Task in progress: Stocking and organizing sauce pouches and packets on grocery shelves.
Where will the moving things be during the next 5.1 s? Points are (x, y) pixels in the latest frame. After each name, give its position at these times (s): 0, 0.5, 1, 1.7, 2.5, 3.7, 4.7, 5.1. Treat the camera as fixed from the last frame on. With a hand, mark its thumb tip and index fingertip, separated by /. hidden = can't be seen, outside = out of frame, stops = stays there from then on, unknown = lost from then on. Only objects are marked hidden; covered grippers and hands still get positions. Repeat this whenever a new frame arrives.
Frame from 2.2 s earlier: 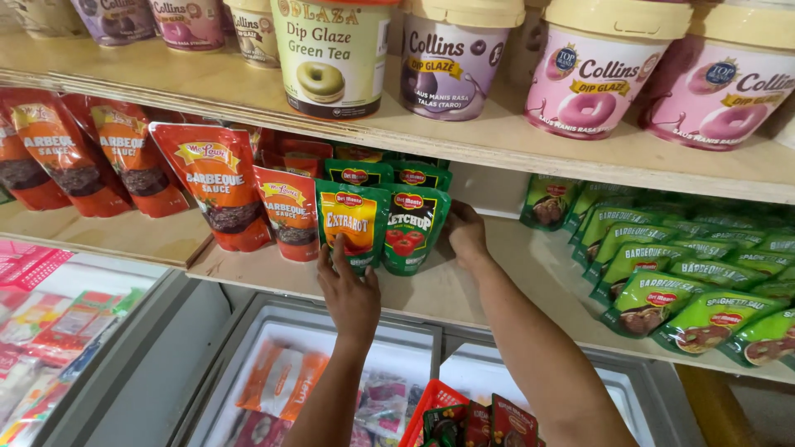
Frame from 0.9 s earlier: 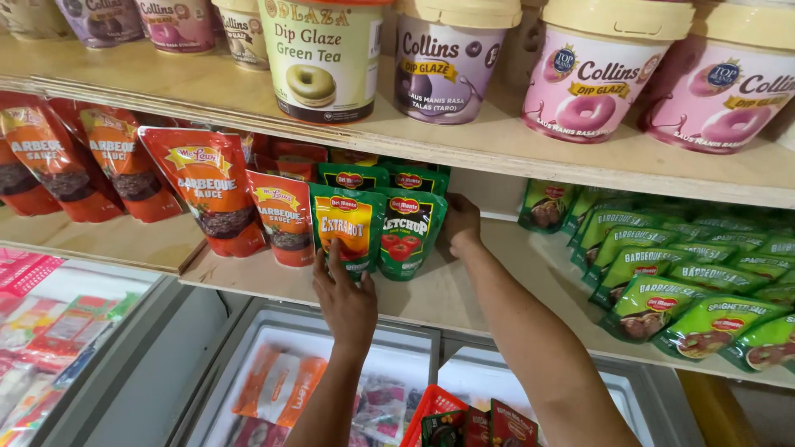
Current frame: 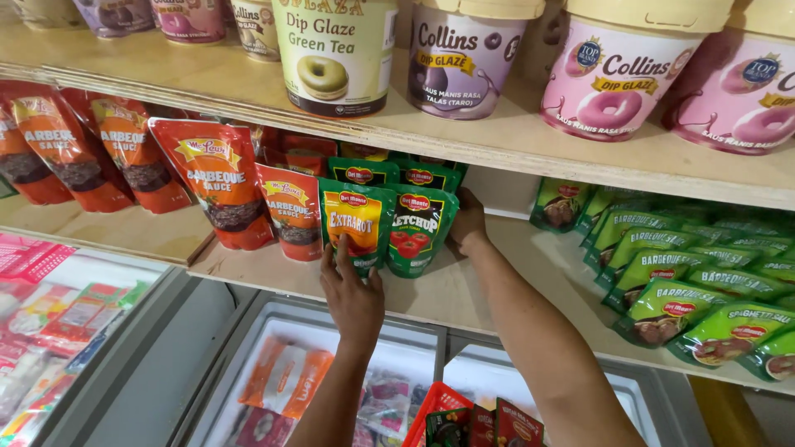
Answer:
red and green Korean BBQ sauce pouch: hidden hidden hidden hidden hidden (508, 427) (460, 405) (466, 407)
left hand: (373, 270)/(341, 236) (372, 271)/(340, 237) (374, 272)/(342, 238) (376, 270)/(339, 241) (440, 389)/(426, 373) (473, 409)/(462, 395) (448, 386)/(465, 390) (461, 400)/(476, 402)
right hand: (439, 201)/(441, 190) (444, 199)/(443, 188) (440, 201)/(439, 190) (457, 209)/(457, 199) (496, 371)/(498, 365) (529, 433)/(542, 423) outside/(492, 435) outside

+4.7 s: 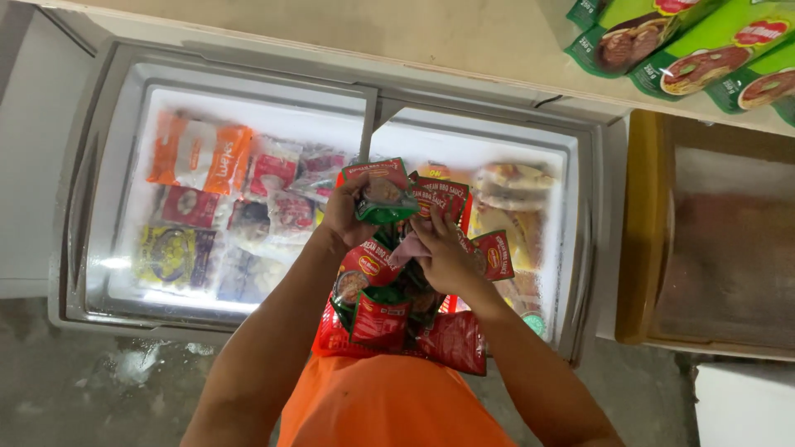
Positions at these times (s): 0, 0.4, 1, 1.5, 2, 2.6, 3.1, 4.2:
red and green Korean BBQ sauce pouch: (381, 190) (387, 191) (404, 193) (381, 179) (426, 172) (470, 25) outside outside
pink wiping cloth: (409, 251) (407, 254) (399, 244) (391, 236) (393, 230) (424, 252) stops
left hand: (368, 170)/(388, 174) (383, 184)/(399, 186) (387, 167)/(417, 182) (362, 158)/(390, 161) (421, 163)/(435, 160) (477, 13)/outside outside outside
right hand: (422, 252)/(414, 217) (411, 261)/(420, 246) (459, 196)/(456, 162) (404, 240)/(398, 218) (408, 234)/(440, 234) (479, 109)/(517, 63) outside outside

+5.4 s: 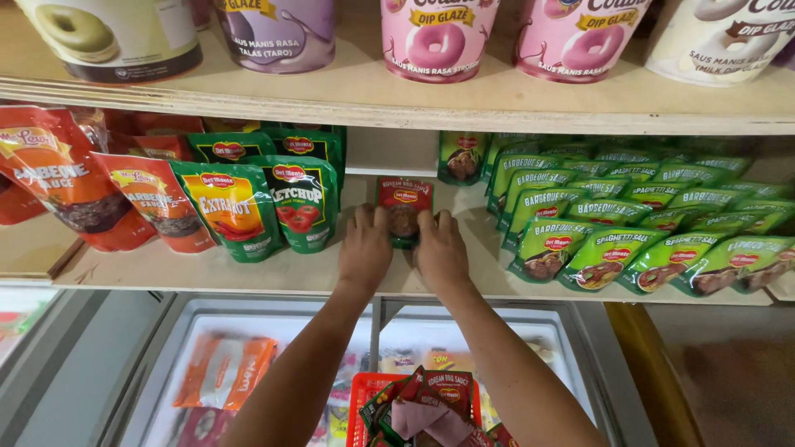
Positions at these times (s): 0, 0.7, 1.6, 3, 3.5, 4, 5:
red and green Korean BBQ sauce pouch: (404, 209) (398, 220) (394, 204) (370, 166) stops
left hand: (380, 235)/(378, 217) (364, 242)/(364, 196) (383, 263)/(376, 249) stops
right hand: (424, 239)/(425, 222) (442, 211)/(436, 221) (395, 219)/(409, 203) (370, 173)/(386, 164) (371, 170)/(389, 162) (377, 176)/(388, 166) (387, 170)/(390, 166)

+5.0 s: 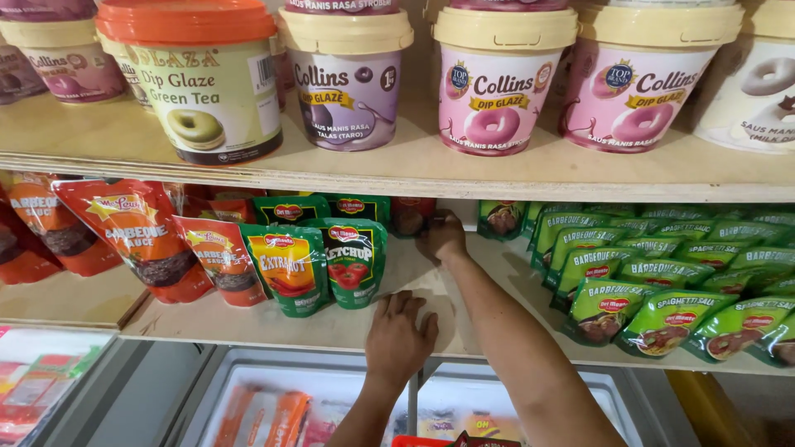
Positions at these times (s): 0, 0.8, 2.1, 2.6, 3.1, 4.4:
red and green Korean BBQ sauce pouch: hidden hidden (442, 428) (434, 407) outside (450, 421)
pink wiping cloth: hidden outside outside outside (429, 434) (464, 393)
left hand: (431, 318)/(421, 303) (433, 338)/(436, 327) (427, 422)/(428, 418) (412, 393)/(429, 393) outside/(450, 435) (430, 401)/(428, 400)
right hand: (428, 221)/(430, 216) (452, 308)/(459, 282) outside outside outside/(429, 410) (467, 408)/(463, 385)

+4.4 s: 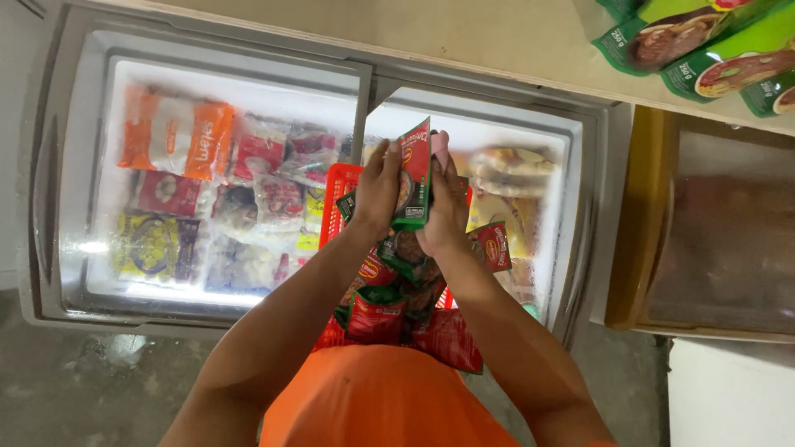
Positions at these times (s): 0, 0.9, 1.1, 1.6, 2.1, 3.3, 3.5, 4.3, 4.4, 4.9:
red and green Korean BBQ sauce pouch: (412, 175) (373, 169) (373, 169) (381, 171) (401, 158) (384, 162) (405, 194) (459, 107) (473, 78) outside
pink wiping cloth: (440, 148) (389, 247) (399, 236) (403, 231) (407, 227) (442, 238) (446, 220) (477, 167) (483, 158) (522, 92)
left hand: (393, 151)/(388, 149) (350, 143)/(397, 151) (356, 155)/(396, 153) (377, 170)/(402, 167) (368, 143)/(392, 153) (359, 127)/(395, 144) (386, 145)/(410, 165) (461, 111)/(468, 90) (477, 80)/(483, 56) outside
right hand: (440, 165)/(437, 138) (395, 227)/(400, 232) (399, 212)/(410, 208) (399, 207)/(411, 203) (416, 183)/(424, 189) (439, 192)/(429, 195) (446, 168)/(430, 171) (537, 65)/(513, 71) (559, 33)/(531, 40) outside

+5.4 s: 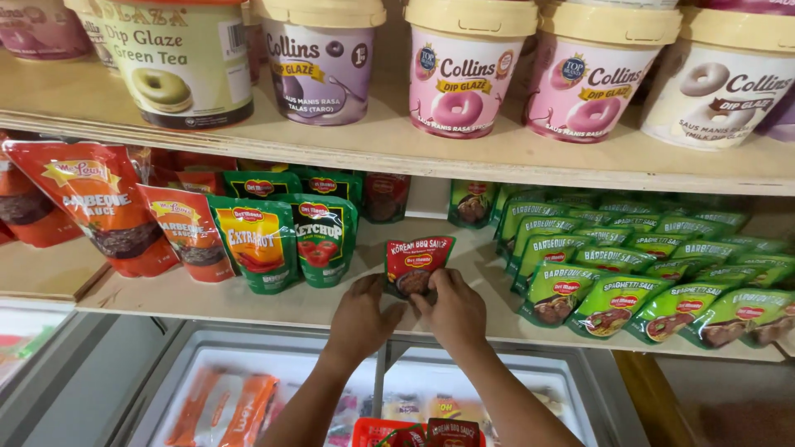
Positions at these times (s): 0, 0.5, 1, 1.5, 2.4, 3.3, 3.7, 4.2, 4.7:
red and green Korean BBQ sauce pouch: (416, 266) (400, 237) (391, 216) (388, 209) (381, 207) stops
left hand: (401, 307)/(386, 281) (400, 307)/(375, 284) (398, 307)/(373, 283) (397, 306)/(373, 284) (398, 309)/(374, 285) (399, 308)/(375, 284) (399, 308)/(376, 284) (399, 334)/(396, 311) (413, 421)/(411, 417)
right hand: (415, 300)/(434, 287) (399, 270)/(420, 264) (394, 250)/(409, 241) (402, 245)/(407, 239) (385, 232)/(398, 233) (398, 233)/(399, 227) (404, 242)/(412, 238) (429, 327)/(429, 318) (436, 399)/(437, 391)

